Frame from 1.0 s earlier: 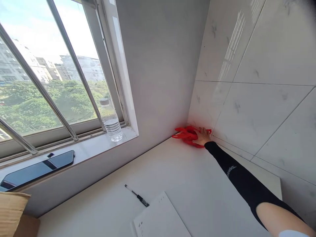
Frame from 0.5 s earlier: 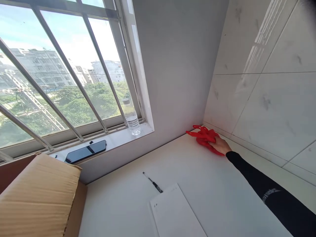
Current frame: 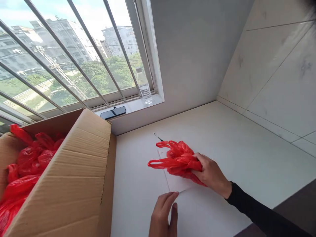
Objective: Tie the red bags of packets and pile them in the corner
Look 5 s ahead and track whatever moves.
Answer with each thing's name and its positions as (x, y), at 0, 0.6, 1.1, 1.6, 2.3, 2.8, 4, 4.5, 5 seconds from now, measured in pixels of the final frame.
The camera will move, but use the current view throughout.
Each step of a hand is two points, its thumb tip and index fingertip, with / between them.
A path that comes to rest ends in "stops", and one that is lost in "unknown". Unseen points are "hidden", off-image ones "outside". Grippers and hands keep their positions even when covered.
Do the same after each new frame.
bunch of red plastic bags: (180, 159) (187, 166) stops
red plastic bag: hidden (181, 192) (180, 229) (179, 232) (178, 233) (176, 230) outside outside outside
right hand: (193, 167)/(192, 161) (196, 198)/(189, 195) (202, 212)/(197, 213) (196, 226)/(195, 229) (194, 218)/(192, 212) unknown

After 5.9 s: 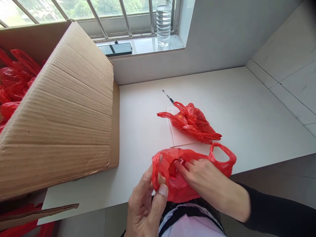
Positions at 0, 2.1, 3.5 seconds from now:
red plastic bag: (183, 175) (182, 187) (179, 163)
left hand: (162, 187)/(157, 167) (184, 187)/(186, 190) (173, 174)/(177, 158)
right hand: (194, 172)/(180, 167) (178, 190)/(172, 154) (186, 167)/(178, 153)

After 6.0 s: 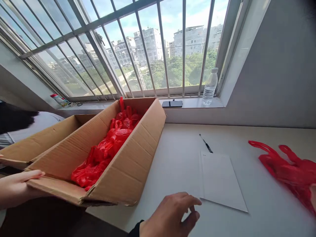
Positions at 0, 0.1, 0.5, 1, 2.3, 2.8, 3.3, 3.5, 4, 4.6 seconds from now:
black and clear pen: (206, 144) (206, 144) (206, 137) (212, 160) (229, 136) (225, 135) (211, 148) (212, 147) stops
black pen cap: (209, 149) (209, 149) (207, 156) (204, 167) (203, 159) (201, 159) (200, 156) stops
left hand: (198, 216)/(205, 210) (197, 199)/(206, 193) (201, 196)/(212, 187) (206, 176)/(206, 170) (202, 172)/(205, 171) (201, 172)/(205, 172) (202, 172)/(206, 170) (202, 172)/(206, 171) stops

